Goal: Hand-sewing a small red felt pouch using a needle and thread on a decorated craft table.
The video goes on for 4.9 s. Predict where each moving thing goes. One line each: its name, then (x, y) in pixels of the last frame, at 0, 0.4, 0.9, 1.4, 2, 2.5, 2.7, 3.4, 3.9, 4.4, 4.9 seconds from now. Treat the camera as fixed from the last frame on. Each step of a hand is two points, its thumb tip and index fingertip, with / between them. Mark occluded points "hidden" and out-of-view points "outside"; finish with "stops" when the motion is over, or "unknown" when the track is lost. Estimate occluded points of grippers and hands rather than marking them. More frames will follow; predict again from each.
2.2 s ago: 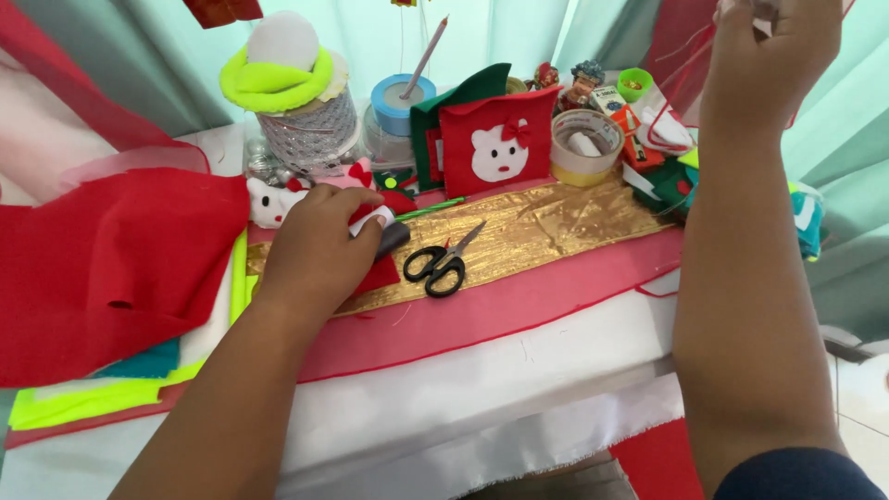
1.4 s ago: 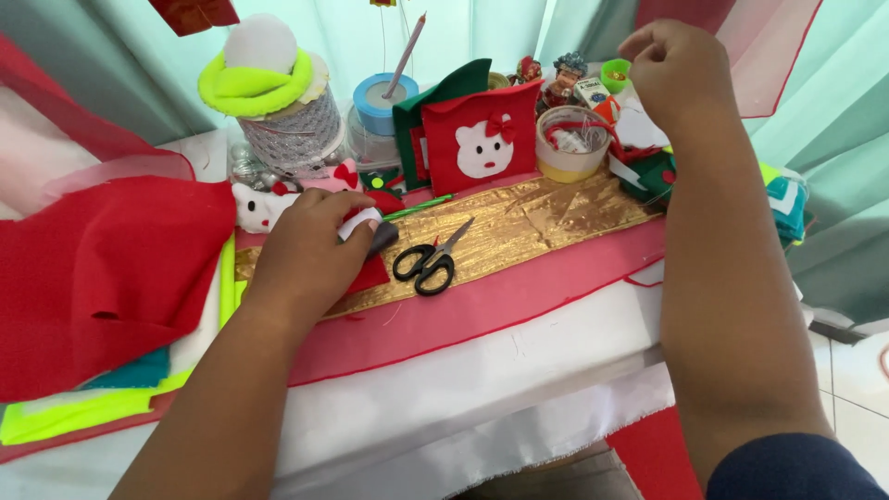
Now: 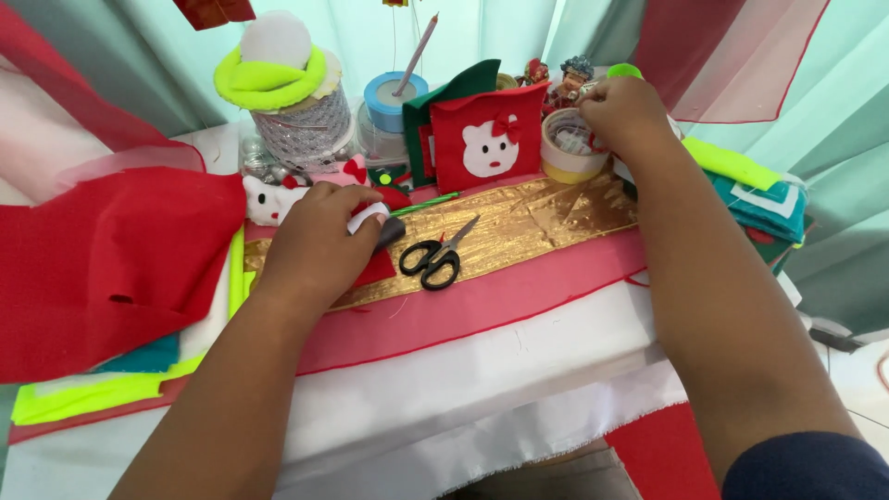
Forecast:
thin red fabric strip: (589, 128) (586, 67) (572, 126) hidden hidden (549, 94) (601, 140) stops
left hand: (375, 214)/(381, 196) (376, 212)/(383, 195) (375, 214)/(381, 195) (375, 212)/(381, 194) (374, 214)/(381, 196) (377, 217)/(388, 200) (383, 221)/(396, 205) (400, 235)/(409, 222) (401, 236)/(410, 228) (389, 236)/(400, 231) (402, 315)/(376, 310)
right hand: (590, 106)/(577, 109) (638, 46)/(612, 38) (586, 99)/(562, 108) (577, 138)/(561, 146) (513, 184)/(503, 181) (565, 106)/(561, 104) (597, 101)/(605, 108) (555, 165)/(555, 165) (569, 177)/(580, 193) (549, 155)/(549, 175) (605, 114)/(597, 99)

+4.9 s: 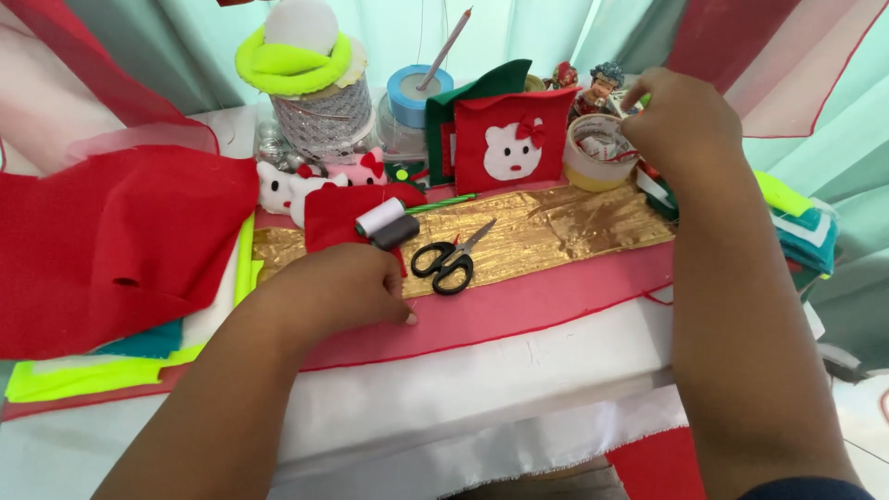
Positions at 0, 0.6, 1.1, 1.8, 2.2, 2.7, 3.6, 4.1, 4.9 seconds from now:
left hand: (410, 321)/(384, 315) (388, 289)/(396, 300) (398, 259)/(402, 264) (397, 260)/(399, 266) (401, 242)/(414, 256) (435, 235)/(441, 237) (392, 306)/(395, 314) (357, 294)/(356, 304) (377, 229)/(376, 245)
right hand: (634, 127)/(626, 112) (529, 192)/(528, 192) (551, 175)/(545, 173) (501, 191)/(517, 188) (626, 120)/(630, 134) (462, 244)/(452, 211) (466, 243)/(460, 235) (398, 290)/(403, 284) (417, 248)/(410, 247)

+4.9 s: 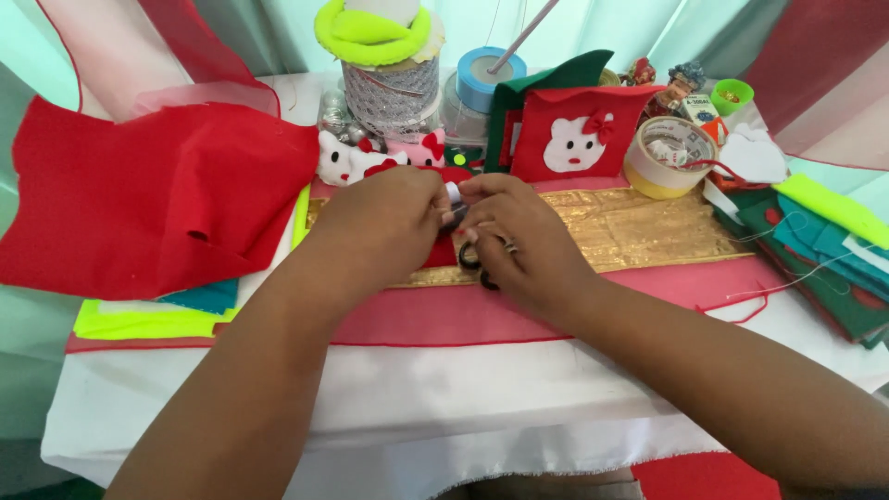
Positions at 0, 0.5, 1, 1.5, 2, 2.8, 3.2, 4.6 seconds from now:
short red thread scrap: (747, 311) (747, 311) (747, 311) (747, 311) (672, 337) (571, 367) hidden hidden
loose white thread: (808, 261) (808, 261) (808, 261) (808, 261) (808, 261) (808, 261) (808, 261) (784, 265)
left hand: (433, 207)/(428, 223) (497, 232)/(503, 212) (466, 205)/(479, 204) (450, 181)/(458, 177) (455, 193)/(465, 195) (460, 196)/(469, 198) (459, 196)/(471, 196) (446, 192)/(455, 189)
right hand: (472, 231)/(465, 229) (534, 199)/(525, 195) (729, 115)/(703, 113) (760, 287)/(752, 267) (644, 347)/(625, 331) (556, 353)/(532, 325) (570, 375)/(543, 375) (875, 263)/(852, 269)

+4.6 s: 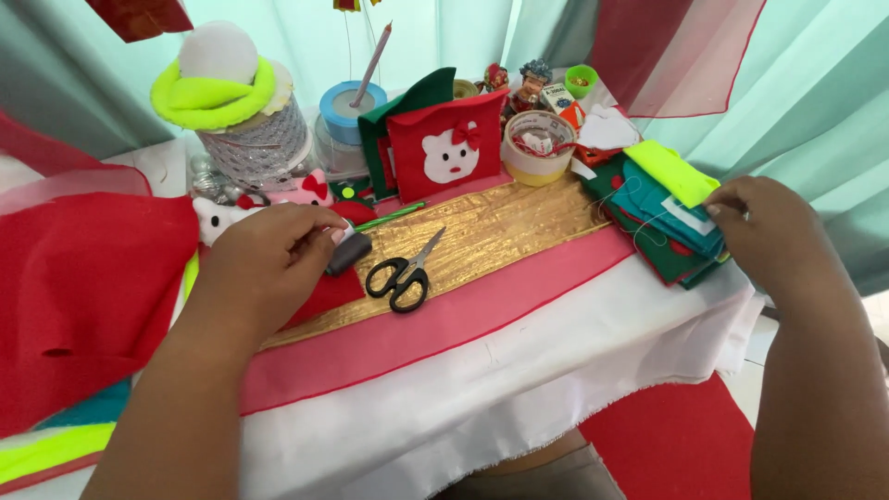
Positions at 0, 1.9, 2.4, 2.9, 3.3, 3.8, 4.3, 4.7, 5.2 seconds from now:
loose white thread: (653, 222) (766, 148) (679, 92) (582, 31) (575, 99) (577, 146) (594, 28) (561, 54) (554, 86)
left hand: (327, 235)/(339, 228) (326, 233)/(339, 227) (329, 229)/(343, 225) (324, 236)/(343, 233) (341, 241)/(354, 244) stops
right hand: (719, 203)/(707, 212) (851, 57)/(836, 34) unknown

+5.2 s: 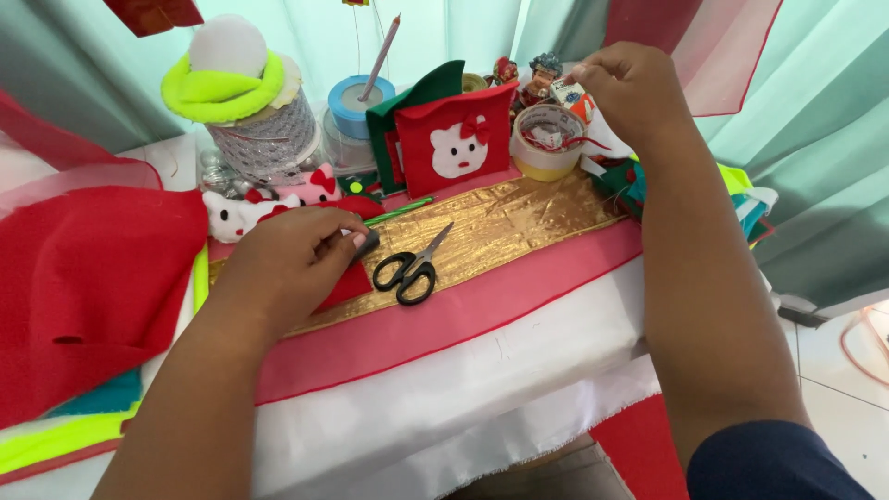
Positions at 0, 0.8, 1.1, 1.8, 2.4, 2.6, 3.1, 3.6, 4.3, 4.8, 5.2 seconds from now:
stack of green, teal and neon felt pieces: (739, 203) (738, 198) (671, 207) (671, 207) (659, 187) (682, 206) (679, 200) (682, 197) (683, 190) (687, 208) (687, 208)
left hand: (351, 233)/(364, 237) (357, 237)/(369, 233) (345, 234)/(359, 236) (356, 237)/(369, 240) (353, 233)/(365, 238) (355, 233)/(366, 238) (360, 241)/(373, 243) stops
right hand: (579, 68)/(568, 78) (619, 196)/(608, 184) (645, 133)/(647, 132) (643, 126)/(625, 106) (659, 207)/(650, 210) (717, 157)/(716, 155) (692, 262)/(684, 234) (680, 256)/(674, 244) (659, 240)/(662, 238) (700, 249)/(691, 245) (865, 158)/(866, 154)

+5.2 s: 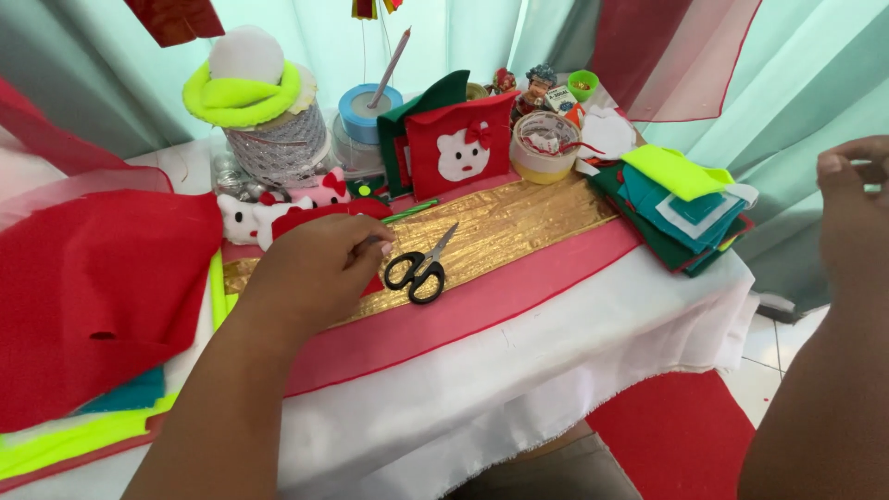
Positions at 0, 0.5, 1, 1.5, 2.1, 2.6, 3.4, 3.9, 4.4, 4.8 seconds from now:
right hand: (832, 160)/(832, 157) (798, 202)/(800, 203) (794, 194)/(793, 195) (822, 35)/(819, 50) (563, 100)/(571, 113) (782, 235)/(766, 214) (779, 233)/(779, 233) unknown

